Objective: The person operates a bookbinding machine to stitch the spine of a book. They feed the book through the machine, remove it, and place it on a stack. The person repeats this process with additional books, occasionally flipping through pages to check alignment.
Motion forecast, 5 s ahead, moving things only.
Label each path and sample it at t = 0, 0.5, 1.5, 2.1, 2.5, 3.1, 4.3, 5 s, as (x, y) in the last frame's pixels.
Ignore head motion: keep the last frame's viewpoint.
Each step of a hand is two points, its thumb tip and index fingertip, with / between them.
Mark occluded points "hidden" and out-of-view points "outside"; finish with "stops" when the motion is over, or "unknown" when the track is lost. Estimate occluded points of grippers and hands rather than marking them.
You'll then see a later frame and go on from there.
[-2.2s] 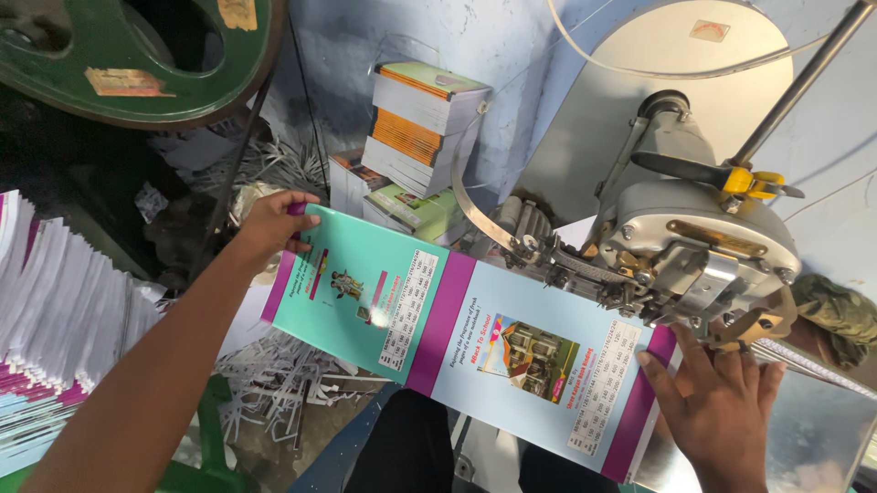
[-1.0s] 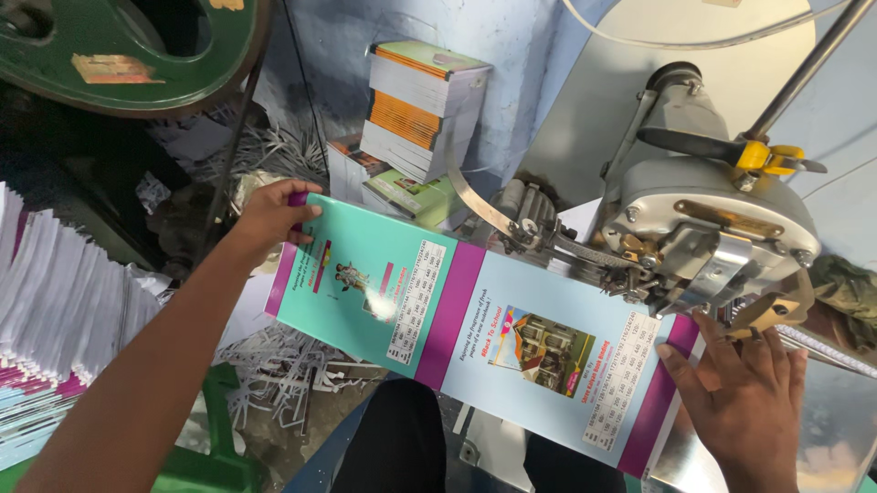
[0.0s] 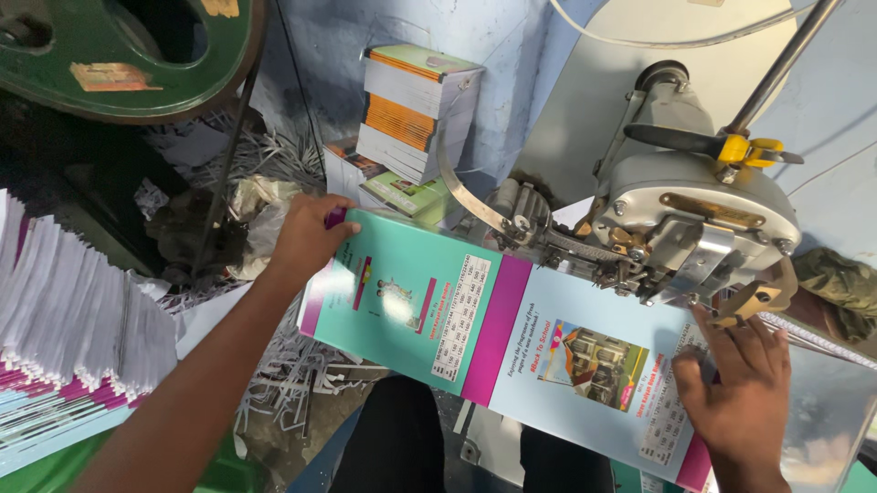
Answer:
teal and light blue book with purple stripes: (497, 331) (505, 334) (539, 348) (565, 354) (571, 357) (620, 375) (663, 388) (714, 410)
left hand: (356, 231)/(351, 207) (361, 234)/(355, 208) (391, 242)/(385, 216) (413, 247)/(407, 220) (417, 249)/(406, 211) (449, 275)/(440, 247) (480, 289)/(478, 259) (514, 313)/(525, 281)
right hand: (683, 358)/(700, 315) (696, 361)/(715, 318) (671, 344)/(684, 307) (700, 349)/(716, 325) (711, 349)/(727, 335) (669, 343)/(688, 304) (696, 352)/(722, 324) (676, 361)/(694, 307)

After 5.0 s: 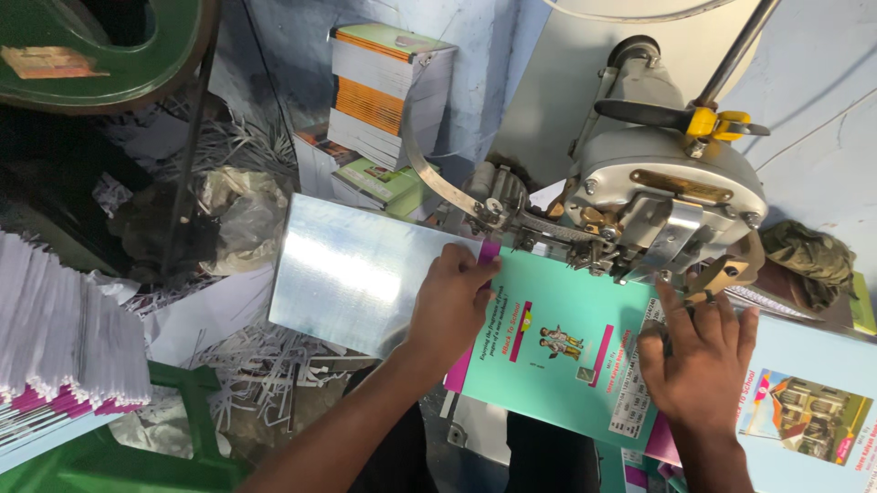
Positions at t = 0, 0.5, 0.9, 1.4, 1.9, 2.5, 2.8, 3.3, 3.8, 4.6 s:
teal and light blue book with purple stripes: (684, 382) (708, 388) (714, 393) (748, 388) (787, 400) (806, 401) (804, 419) (841, 430) (852, 455) outside
left hand: (490, 296)/(499, 265) (506, 303)/(517, 273) (512, 308)/(523, 276) (530, 316)/(546, 283) (541, 338)/(558, 300) (552, 345)/(571, 302) (552, 346)/(575, 305) (588, 344)/(615, 305) (639, 364)/(669, 313) (742, 449)/(809, 406)
right hand: (648, 336)/(664, 283) (670, 343)/(691, 292) (679, 346)/(700, 301) (626, 320)/(641, 281) (654, 325)/(673, 287) (668, 327)/(684, 294) (690, 345)/(714, 296) (808, 402)/(798, 317) (870, 433)/(870, 400) outside

